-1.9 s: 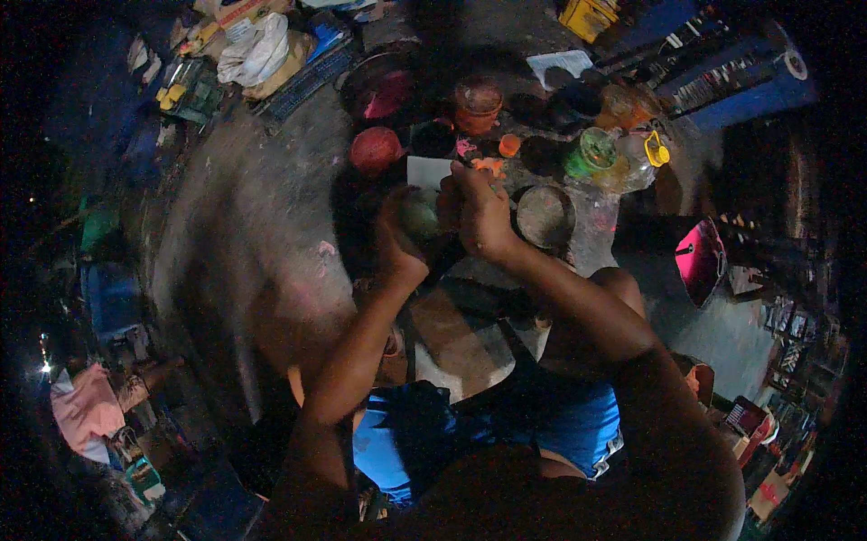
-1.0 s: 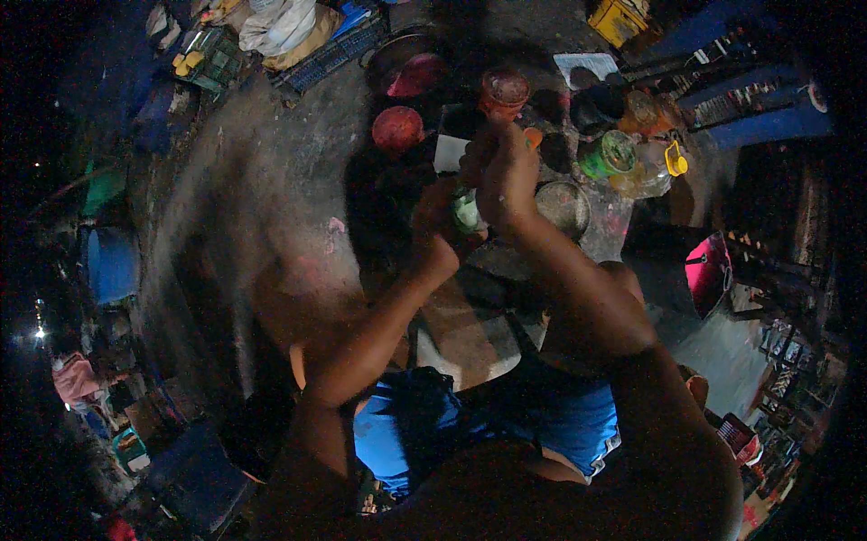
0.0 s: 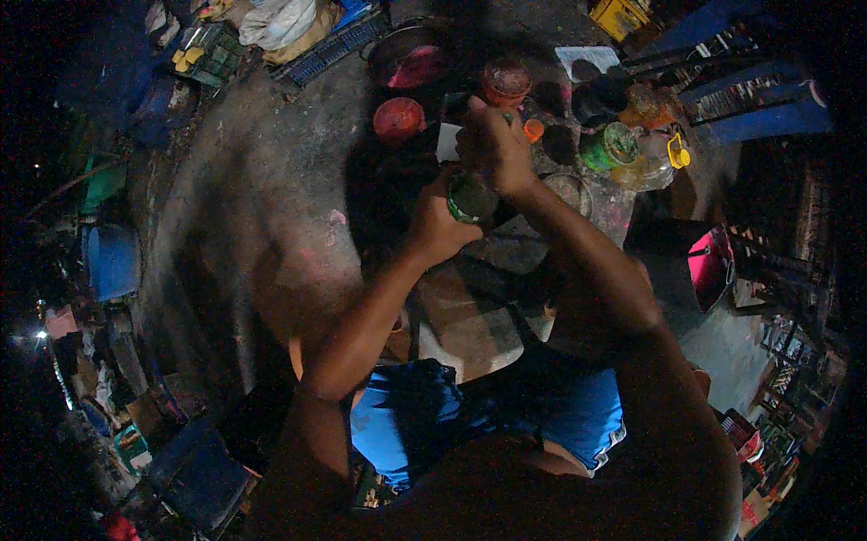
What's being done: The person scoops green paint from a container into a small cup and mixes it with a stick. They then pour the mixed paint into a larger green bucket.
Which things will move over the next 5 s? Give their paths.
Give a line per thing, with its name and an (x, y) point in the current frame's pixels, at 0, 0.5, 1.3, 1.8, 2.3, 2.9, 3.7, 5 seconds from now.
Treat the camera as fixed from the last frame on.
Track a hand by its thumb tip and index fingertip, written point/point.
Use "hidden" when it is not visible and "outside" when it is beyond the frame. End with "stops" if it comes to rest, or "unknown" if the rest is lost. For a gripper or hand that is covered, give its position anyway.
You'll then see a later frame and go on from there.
small pale green cup: (470, 197) (469, 197) (480, 209) (486, 219) (488, 199) (491, 195) (496, 202) (428, 207)
left hand: (480, 225)/(470, 172) (483, 219)/(467, 175) (492, 239)/(486, 185) (489, 261)/(491, 194) (488, 239)/(491, 178) (497, 227)/(493, 178) (508, 231)/(501, 181) (435, 221)/(437, 181)
right hand: (467, 110)/(477, 130) (478, 141)/(488, 119) (460, 106)/(474, 130) (462, 110)/(483, 147) (524, 85)/(526, 138) (539, 105)/(527, 138) (490, 122)/(478, 111) (487, 222)/(488, 213)

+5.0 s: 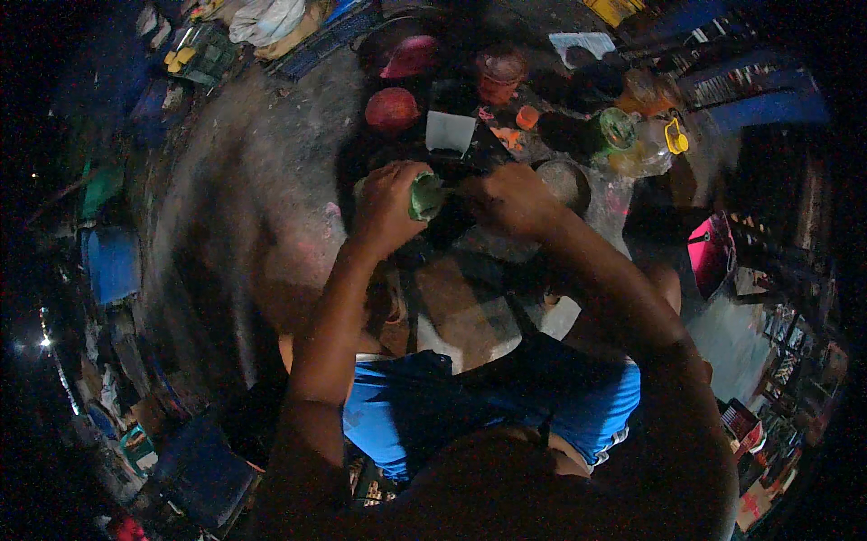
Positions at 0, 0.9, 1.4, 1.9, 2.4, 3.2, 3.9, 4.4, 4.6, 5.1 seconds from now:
thin mixing stick: (451, 191) (469, 192) (478, 181) (464, 209) (452, 209) (477, 199) (474, 203) (472, 203) (477, 203) (488, 199)
right hand: (478, 209)/(480, 200) (498, 191)/(492, 190) (533, 182)/(536, 179) (501, 212)/(494, 204) (474, 218)/(467, 212) (514, 198)/(512, 193) (507, 203)/(501, 195) (502, 214)/(495, 204) (511, 206)/(507, 199) (539, 199)/(540, 192)

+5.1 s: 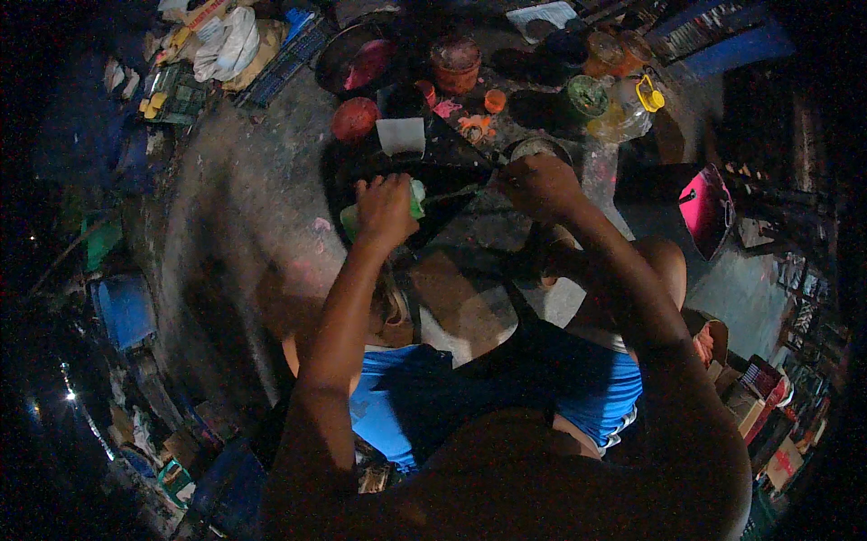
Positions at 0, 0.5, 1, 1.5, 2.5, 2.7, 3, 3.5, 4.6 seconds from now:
small pale green cup: (383, 210) (385, 211) (412, 197) (415, 200) (422, 202) (423, 205) (430, 209) (436, 203) (451, 141)
thin mixing stick: (457, 193) (454, 191) (472, 184) (479, 181) (451, 189) (441, 208) (465, 201) (451, 176) hidden
left hand: (407, 219)/(403, 184) (406, 218)/(404, 183) (423, 200)/(426, 173) (423, 198)/(426, 176) (442, 212)/(431, 173) (439, 217)/(427, 174) (444, 226)/(432, 178) (459, 218)/(437, 169) (438, 133)/(442, 117)
right hand: (508, 184)/(509, 177) (508, 181)/(510, 173) (499, 184)/(504, 176) (513, 181)/(521, 183) (458, 205)/(439, 182) (462, 210)/(438, 184) (478, 212)/(452, 175) (460, 196)/(438, 170) (494, 134)/(486, 121)

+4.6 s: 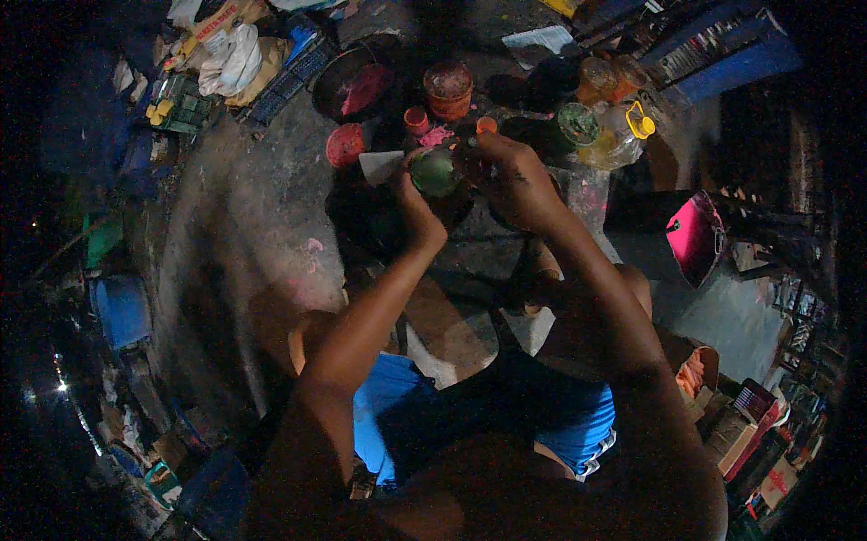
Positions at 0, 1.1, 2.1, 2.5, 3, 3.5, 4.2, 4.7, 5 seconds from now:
green-stained round lid: (578, 123) (578, 123) (578, 123) (578, 123) (578, 122) (585, 140) (535, 205) stops
left hand: (423, 165)/(428, 149) (356, 186)/(360, 150) (518, 185)/(533, 180) (514, 240)/(519, 218) (516, 232)/(523, 200) (526, 245)/(529, 234) (524, 227)/(526, 225) (526, 233)/(527, 228) (540, 235)/(541, 230)
right hand: (474, 169)/(468, 155) (434, 146)/(447, 141) (526, 144)/(536, 121) (568, 124)/(587, 98) (557, 154)/(568, 109) (565, 161)/(592, 125) (549, 199)/(568, 203) (561, 184)/(571, 193) (583, 163)/(584, 172)

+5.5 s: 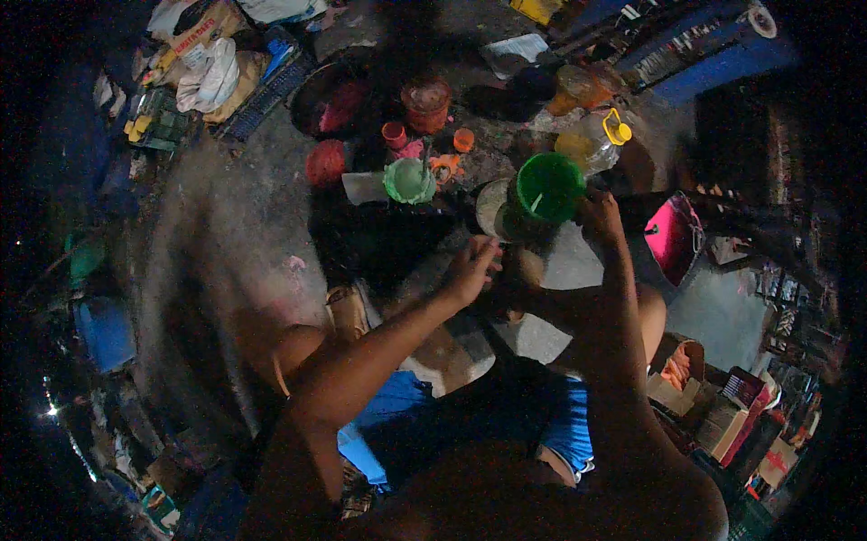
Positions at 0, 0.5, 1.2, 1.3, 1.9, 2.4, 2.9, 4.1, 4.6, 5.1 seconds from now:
large green pigment container: (547, 192) (412, 426) (335, 256) (336, 257) (344, 253) (342, 250) (341, 248) (327, 231) (308, 223) (312, 221)
green-coated spoon: (538, 202) (468, 316) (357, 245) (357, 246) (360, 230) (351, 241) (358, 245) (379, 191) (421, 171) (425, 177)
left hand: (492, 241)/(498, 245) (389, 258)/(437, 251) (267, 246)/(299, 215) (272, 246)/(302, 217) (283, 242)/(311, 221) (287, 242)/(314, 219) (302, 239)/(325, 215) (273, 255)/(305, 229) (257, 254)/(289, 224) (257, 252)/(291, 221)
right hand: (581, 199)/(580, 200) (525, 256)/(517, 244) (387, 260)/(384, 248) (391, 265)/(388, 254) (406, 247)/(405, 243) (388, 259)/(393, 239) (408, 234)/(412, 226) (432, 186)/(429, 171) (461, 186)/(463, 168) (463, 210)/(453, 174)

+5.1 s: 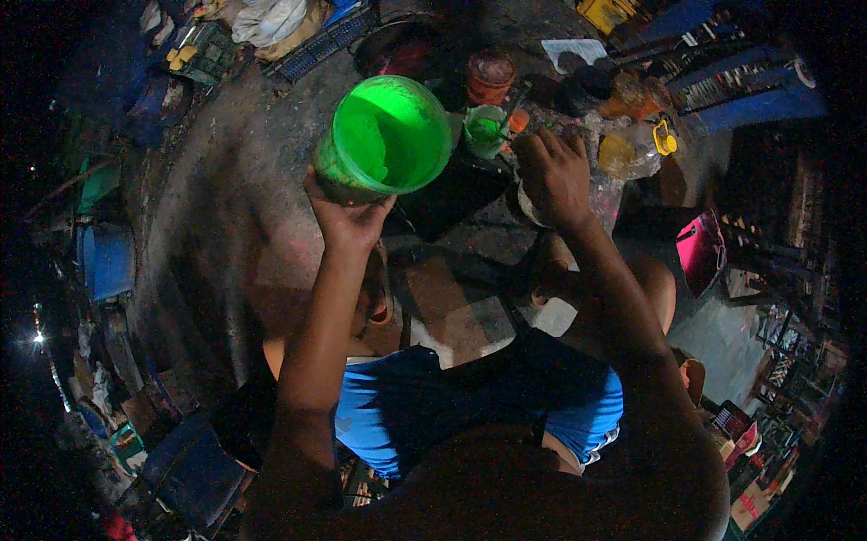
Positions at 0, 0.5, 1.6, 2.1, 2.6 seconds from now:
large green pigment container: (383, 141) (395, 143) (418, 157) (529, 204) (590, 164)
green-coated spoon: (494, 131) (495, 133) (502, 134) (521, 197) hidden
left hand: (308, 167)/(347, 147) (317, 164)/(356, 145) (338, 166)/(377, 147) (445, 179)/(484, 170) (529, 196)/(530, 201)
right hand: (524, 172)/(522, 134) (529, 156)/(528, 146) (538, 173)/(549, 160) (594, 224)/(599, 189) (629, 175)/(628, 179)

